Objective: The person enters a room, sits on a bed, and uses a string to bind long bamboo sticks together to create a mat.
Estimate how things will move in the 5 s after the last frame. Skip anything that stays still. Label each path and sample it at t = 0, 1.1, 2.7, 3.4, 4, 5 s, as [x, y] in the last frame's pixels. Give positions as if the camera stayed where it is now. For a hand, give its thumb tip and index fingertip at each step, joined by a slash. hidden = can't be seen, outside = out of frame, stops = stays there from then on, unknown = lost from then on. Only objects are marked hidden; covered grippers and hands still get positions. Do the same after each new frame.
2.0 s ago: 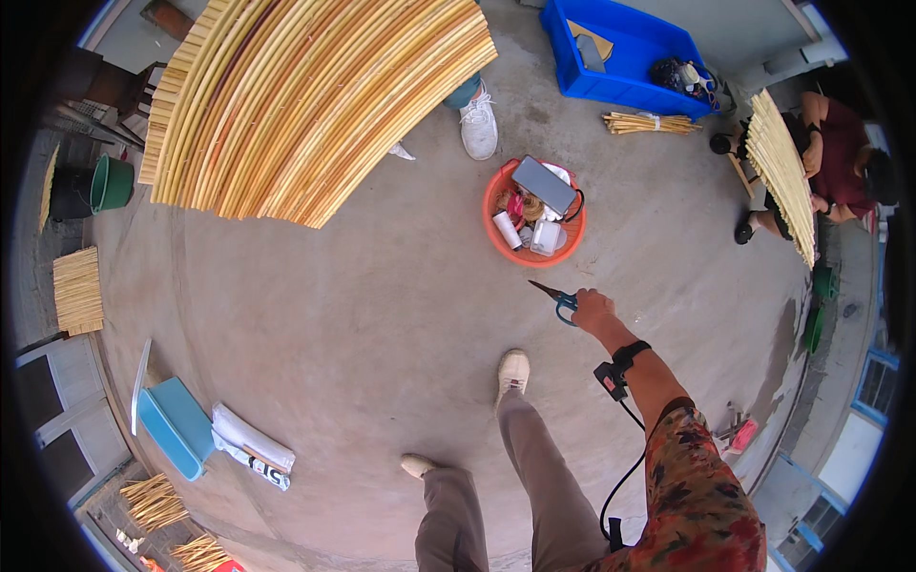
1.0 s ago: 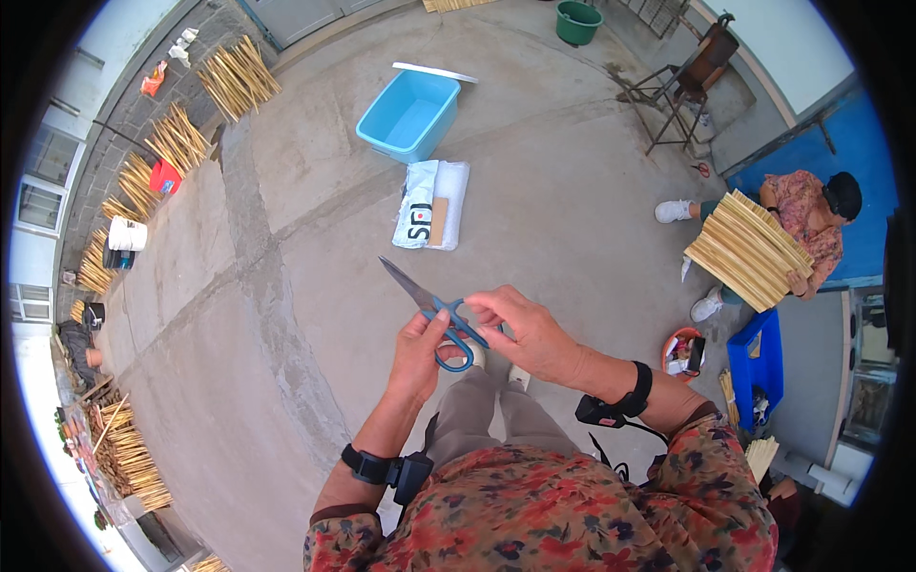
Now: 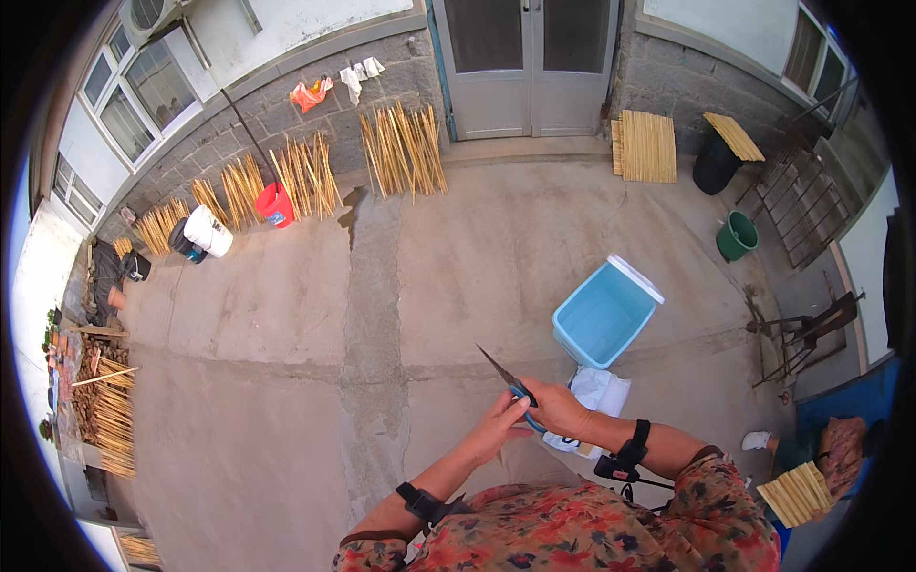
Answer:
blue-handled scissors: [517, 389] [501, 144] [541, 100] [556, 87] [534, 78] [523, 68]
grey metal screen door leaf: [572, 54] [572, 54] [657, 58] [708, 112] [688, 62] [610, 26]
left hand: [524, 400]/[531, 395] [501, 146]/[505, 146] [545, 99]/[546, 103] [558, 84]/[558, 87] [535, 77]/[535, 79] [525, 70]/[524, 71]
right hand: [523, 410]/[517, 392] [599, 133]/[597, 128] [631, 63]/[634, 63] [654, 127]/[654, 133] [634, 85]/[634, 89] [544, 65]/[546, 71]

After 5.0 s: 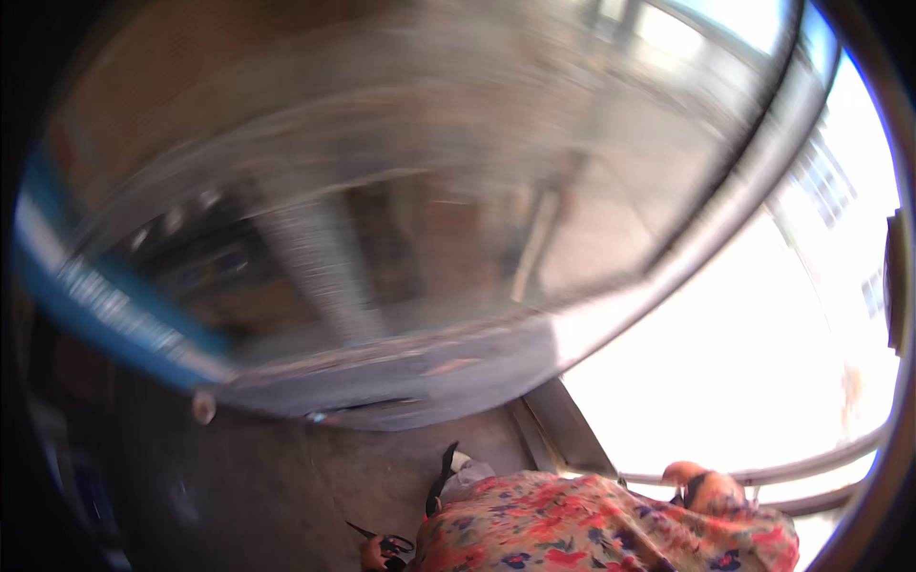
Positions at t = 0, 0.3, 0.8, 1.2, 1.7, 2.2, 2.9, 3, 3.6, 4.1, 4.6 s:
blue-handled scissors: [384, 543] hidden hidden hidden outside outside hidden hidden hidden hidden hidden
grey metal screen door leaf: [723, 365] [757, 376] [738, 436] [719, 397] [643, 503] [643, 503] hidden hidden hidden hidden hidden
left hand: [386, 539]/[393, 541] [375, 529]/[380, 532] [353, 566]/[358, 567] outside outside outside unknown
right hand: [666, 484]/[660, 481] [653, 489]/[654, 490] [714, 479]/[715, 479] [727, 466]/[727, 471] [397, 548]/[389, 537] outside unknown

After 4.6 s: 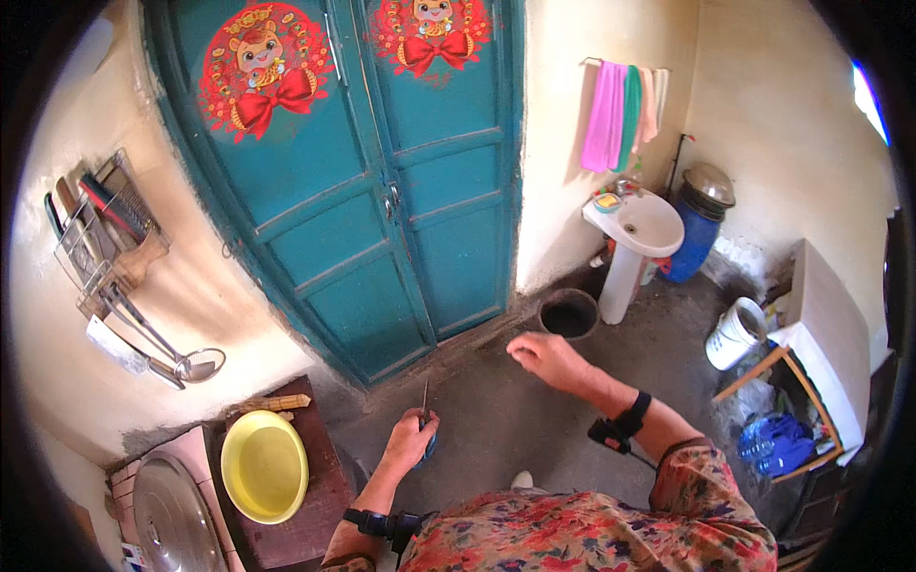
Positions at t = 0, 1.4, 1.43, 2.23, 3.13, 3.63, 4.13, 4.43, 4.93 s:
blue-handled scissors: [425, 422] [410, 233] [408, 233] [378, 256] [352, 311] hidden hidden hidden hidden
teal wooden door leaf with red decal: [301, 207] [311, 149] [309, 151] [270, 215] hidden hidden hidden hidden hidden
teal wooden door leaf with red decal: [451, 172] [486, 137] [488, 134] [544, 167] [643, 187] [616, 159] [595, 160] [594, 164] hidden
left hand: [434, 421]/[430, 420] [412, 242]/[407, 241] [409, 241]/[405, 240] [375, 261]/[374, 267] [351, 304]/[351, 311] [342, 271]/[342, 277] [345, 255]/[345, 260] [343, 261]/[343, 266] [337, 276]/[337, 280]
right hand: [519, 353]/[514, 348] [419, 165]/[412, 157] [418, 164]/[412, 156] [426, 226]/[428, 226] [468, 257]/[472, 260] [440, 205]/[441, 210] [428, 198]/[429, 203] [424, 201]/[425, 205] [420, 211]/[422, 215]

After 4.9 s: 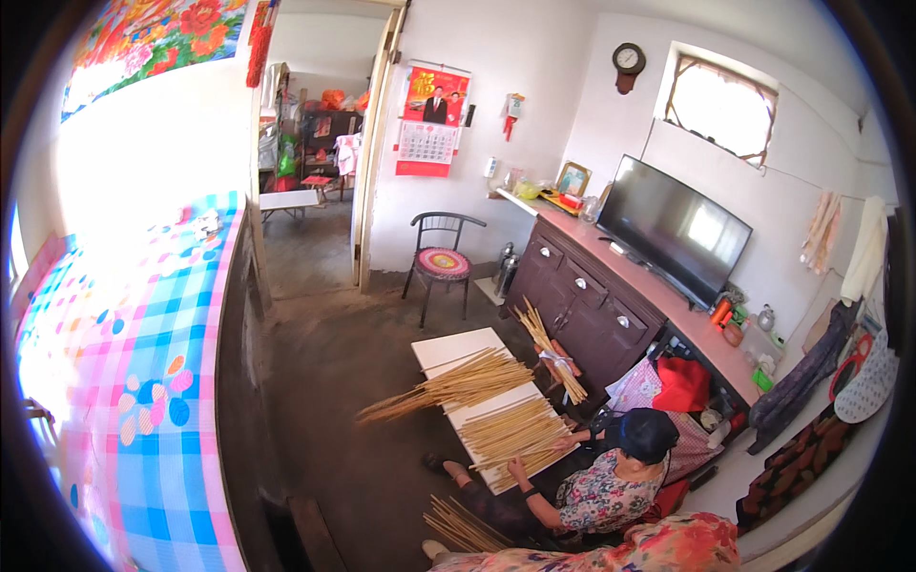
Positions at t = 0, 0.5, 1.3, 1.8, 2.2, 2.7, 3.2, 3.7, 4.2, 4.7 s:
blue-handled scissors: hidden hidden outside [252, 559] [263, 460] [232, 382] [169, 367] [162, 393] [158, 404] [92, 496]
left hand: outside outside outside [238, 547]/[248, 546] [252, 461]/[263, 457] [215, 474]/[208, 475] [204, 544]/[188, 554] [211, 548]/[200, 563] outside [220, 564]/outside
right hand: [516, 504]/[512, 502] [512, 514]/[509, 513] [509, 517]/[506, 518] [513, 536]/[505, 535] [300, 464]/[278, 447] [246, 393]/[228, 376] [183, 364]/[166, 356] [178, 386]/[160, 383] [163, 400]/[150, 405] [96, 490]/[87, 493]

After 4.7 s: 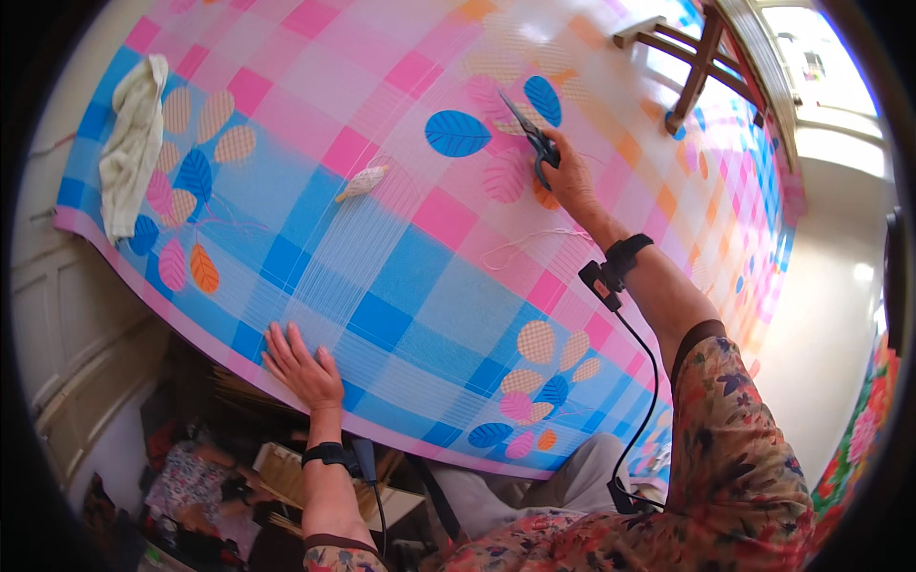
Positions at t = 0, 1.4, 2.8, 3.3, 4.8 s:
blue-handled scissors: [537, 140] [535, 146] [750, 318] [756, 363] [843, 136]
spool of white string: [364, 182] [375, 127] [366, 132] [371, 168] hidden
left hand: [316, 345]/[288, 323] [358, 162]/[342, 138] [339, 171]/[327, 148] [345, 206]/[324, 192] unknown
right hand: [539, 161]/[547, 132] [546, 170]/[545, 140] [751, 327]/[749, 307] [760, 376]/[760, 356] [860, 165]/[849, 148]

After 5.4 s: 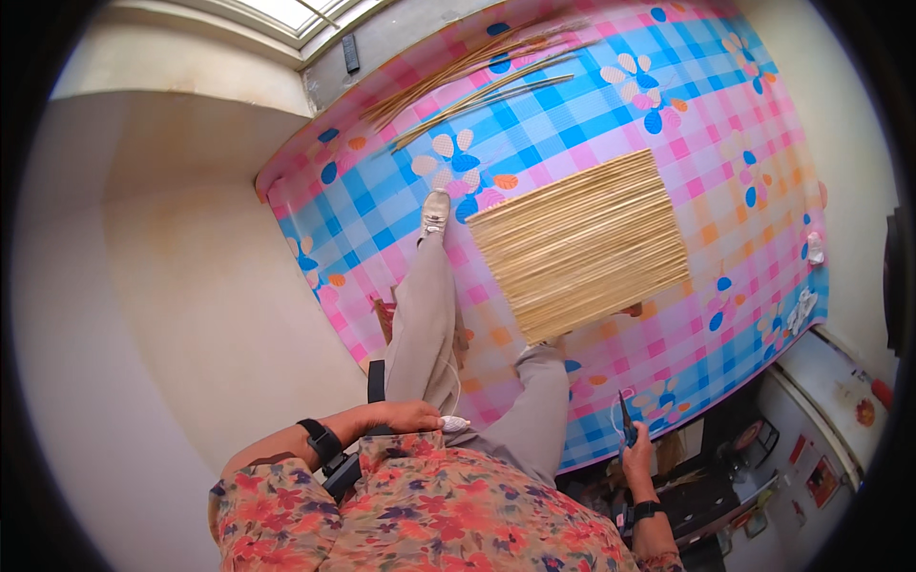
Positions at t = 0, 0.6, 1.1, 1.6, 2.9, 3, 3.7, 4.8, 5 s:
blue-handled scissors: [627, 425] [533, 409] [551, 386] [581, 355] hidden hidden hidden [518, 332] [518, 332]
spool of white string: [454, 423] [429, 269] [481, 196] [470, 155] hidden hidden [428, 130] [371, 185] [372, 181]
wooden folding stool with red woven seat: [384, 317] [384, 317] [384, 317] [384, 317] [397, 323] [408, 326] hidden hidden hidden
left hand: [443, 423]/[432, 432] [416, 269]/[415, 274] [473, 207]/[474, 211] [464, 167]/[469, 163] [524, 152]/[541, 158] [523, 154]/[538, 163] [415, 138]/[425, 141] [366, 188]/[373, 192] [368, 184]/[368, 183]
right hand: [624, 438]/[633, 423] [545, 425]/[546, 403] [556, 400]/[561, 385] [578, 364]/[587, 360] [394, 319]/[394, 302] [394, 318]/[391, 304] [481, 346]/[491, 328] [487, 368]/[494, 353] [492, 373]/[501, 360]

